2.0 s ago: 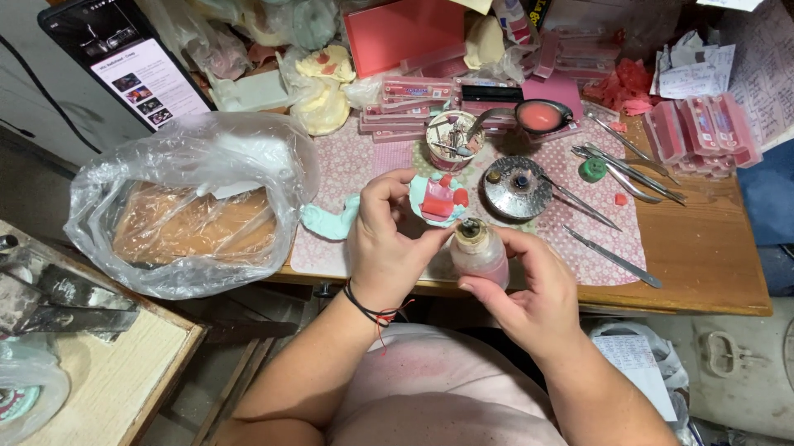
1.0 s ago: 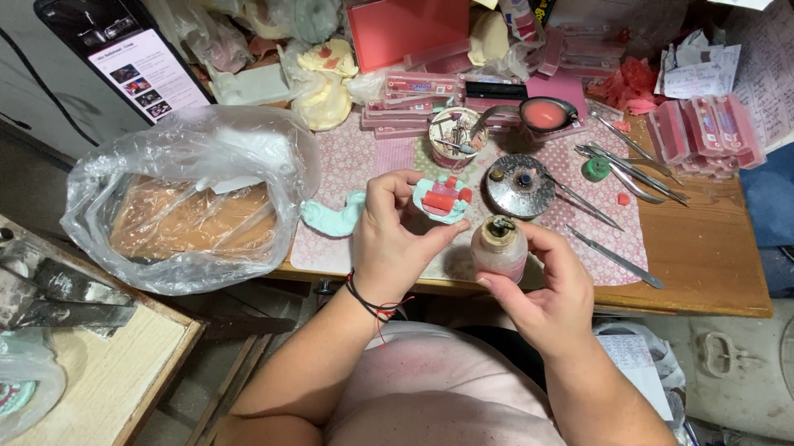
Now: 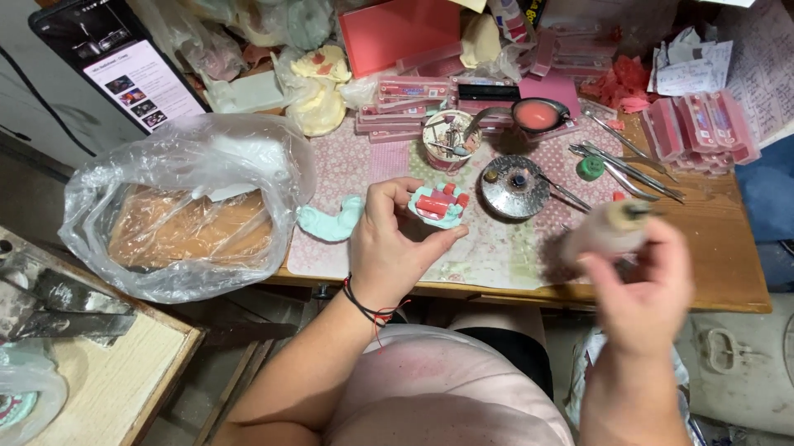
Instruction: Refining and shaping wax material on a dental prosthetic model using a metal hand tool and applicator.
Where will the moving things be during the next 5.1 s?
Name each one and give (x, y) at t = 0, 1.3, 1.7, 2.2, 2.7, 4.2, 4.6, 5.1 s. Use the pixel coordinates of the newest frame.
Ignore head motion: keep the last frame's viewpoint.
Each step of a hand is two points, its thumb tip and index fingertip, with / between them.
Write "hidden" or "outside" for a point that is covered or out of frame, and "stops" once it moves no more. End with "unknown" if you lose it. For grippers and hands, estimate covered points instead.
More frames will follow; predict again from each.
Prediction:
translucent pink torch bottle with nozzle: (607, 237) (738, 228) stops
double-ended metal wax tool: (571, 197) (597, 207) (591, 198) (568, 260) (522, 240) (598, 212) stops
left hand: (459, 232)/(401, 205) (450, 232)/(419, 187) (456, 229)/(423, 186) (448, 222)/(419, 186) (450, 225)/(421, 185) stops
right hand: (584, 258)/(630, 221) (621, 226)/(620, 223) (594, 210)/(590, 210) (528, 254)/(529, 238) (507, 255)/(496, 245) (568, 208)/(566, 201) stops

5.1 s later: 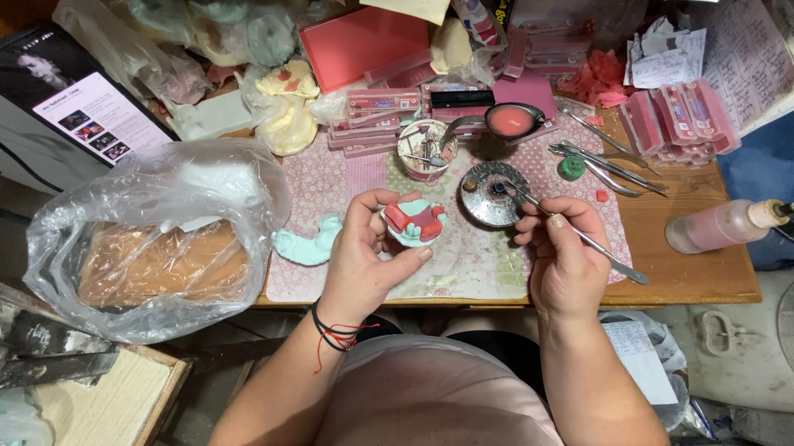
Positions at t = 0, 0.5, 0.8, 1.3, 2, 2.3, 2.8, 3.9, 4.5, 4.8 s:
round mint dental model with red wax blocks: (414, 223) (415, 224) (414, 224) (415, 225) (414, 225) (415, 225) (415, 227) (216, 277) (209, 262) (219, 266)
horseshoe mint dental model with red wax rim: (306, 244) (306, 244) (306, 244) (306, 244) (306, 244) (306, 244) (306, 244) (298, 255) (342, 225) (385, 215)
double-ended metal wax tool: (574, 230) (595, 170) (581, 149) (615, 146) (552, 214) (551, 205) (565, 216) (544, 209) stops
round metal alcohol burner: (494, 195) (494, 195) (494, 195) (494, 195) (494, 195) (495, 176) stops
left hand: (429, 254)/(396, 200) (427, 253)/(398, 206) (427, 254)/(398, 207) (427, 255)/(398, 208) (428, 256)/(396, 203) (427, 256)/(398, 203) (428, 257)/(396, 204) (218, 304)/(201, 255) (211, 288)/(191, 238) (227, 293)/(197, 242)
right hand: (553, 220)/(547, 209) (587, 161)/(584, 154) (571, 144)/(564, 138) (593, 135)/(582, 122) (496, 235)/(547, 198) (504, 211)/(546, 191) (575, 205)/(562, 204) (306, 283)/(292, 239) (339, 239)/(343, 211) (403, 216)/(378, 205)

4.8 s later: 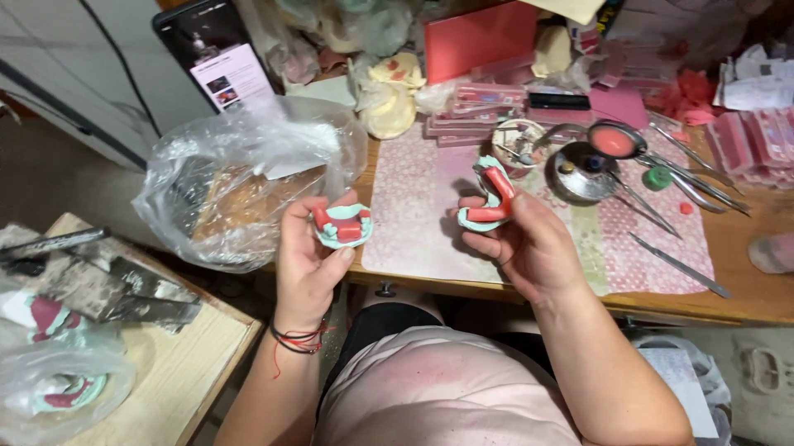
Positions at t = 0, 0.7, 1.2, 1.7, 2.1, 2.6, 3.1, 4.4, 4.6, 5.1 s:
round mint dental model with red wax blocks: (344, 225) (330, 227) (312, 204) (317, 206) (364, 229) (390, 212) stops
horseshoe mint dental model with red wax rim: (491, 198) (518, 224) (532, 223) stops
left hand: (352, 250)/(323, 203) (335, 248)/(310, 209) (309, 224)/(303, 188) (320, 232)/(299, 181) (365, 262)/(350, 195) (399, 231)/(402, 181) (383, 231)/(391, 204) (366, 225)/(388, 221) (347, 231)/(372, 197) (354, 235)/(373, 204)
right hand: (519, 197)/(486, 188) (530, 213)/(537, 202) (380, 271)/(433, 194) (363, 335)/(343, 321) (401, 270)/(393, 235) (443, 222)/(434, 206) (440, 234)/(411, 210) (440, 239)/(405, 223) (444, 240)/(405, 214) (438, 237)/(403, 229)

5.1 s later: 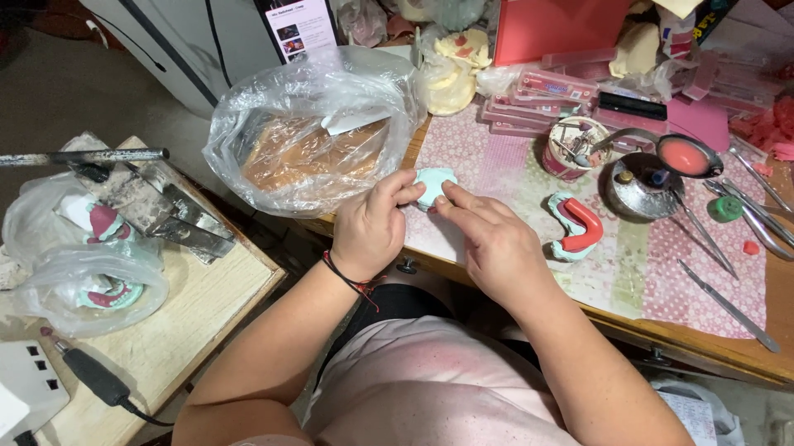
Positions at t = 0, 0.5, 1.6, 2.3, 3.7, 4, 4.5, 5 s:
horseshoe mint dental model with red wax rim: (576, 227) (576, 227) (576, 227) (576, 227) (607, 278) (599, 269) (594, 216) (592, 222)
double-ended metal wax tool: (705, 235) (705, 235) (705, 235) (702, 244) (699, 281) (719, 301) (729, 228) (728, 228)
left hand: (389, 204)/(413, 176) (393, 207)/(424, 187) (410, 206)/(436, 204) (596, 286)/(586, 178) (630, 316)/(661, 266) (617, 281)/(638, 253) (612, 234)/(620, 194) (600, 229)/(621, 202)
right hand: (472, 223)/(439, 207) (474, 231)/(445, 194) (482, 226)/(449, 184) (711, 260)/(717, 255) (615, 306)/(687, 296) (684, 287)/(683, 258) (733, 219)/(711, 207) (734, 222)/(715, 210)

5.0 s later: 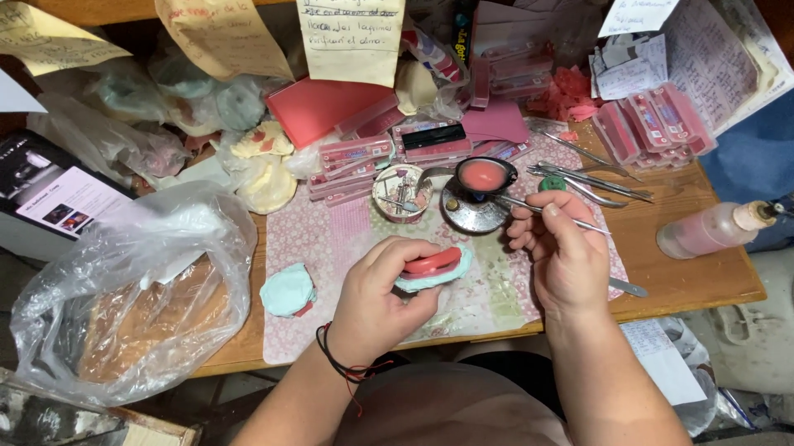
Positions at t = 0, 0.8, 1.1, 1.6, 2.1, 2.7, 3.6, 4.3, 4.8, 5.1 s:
double-ended metal wax tool: (550, 213) (551, 211) (551, 213) (550, 211) (550, 211) (553, 211) (543, 214) (501, 269) (505, 267) (508, 266)
right hand: (549, 209)/(533, 201) (550, 205)/(539, 199) (549, 207)/(538, 201) (541, 206)/(530, 196) (552, 204)/(534, 196) (556, 203)/(537, 196) (548, 202)/(536, 202) (523, 270)/(507, 267) (527, 268)/(512, 265) (531, 267)/(515, 264)

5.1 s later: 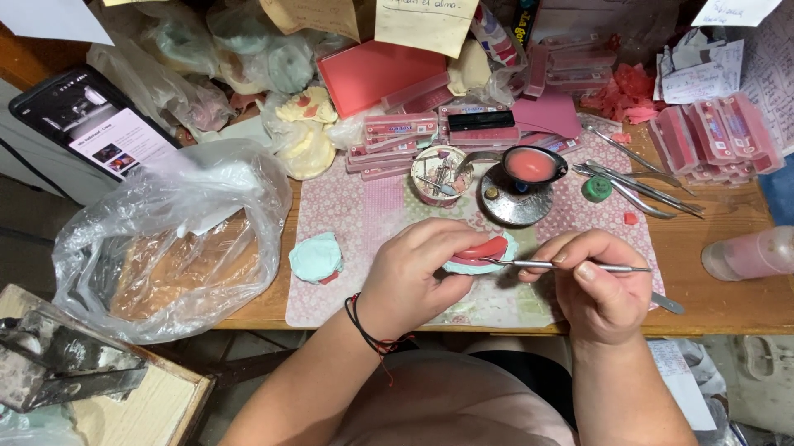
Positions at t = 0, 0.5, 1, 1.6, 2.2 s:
horseshoe mint dental model with red wax rim: (479, 253) (478, 252) (469, 250) (398, 235) (398, 245)
double-ended metal wax tool: (558, 264) (565, 265) (626, 216) (624, 220) (589, 238)
left hand: (460, 273)/(486, 237) (460, 272)/(485, 237) (450, 261)/(475, 238) (394, 250)/(410, 224) (394, 275)/(405, 231)
right hand: (578, 269)/(560, 264) (583, 271)/(566, 265) (626, 212)/(617, 204) (623, 234)/(624, 227) (595, 238)/(590, 227)

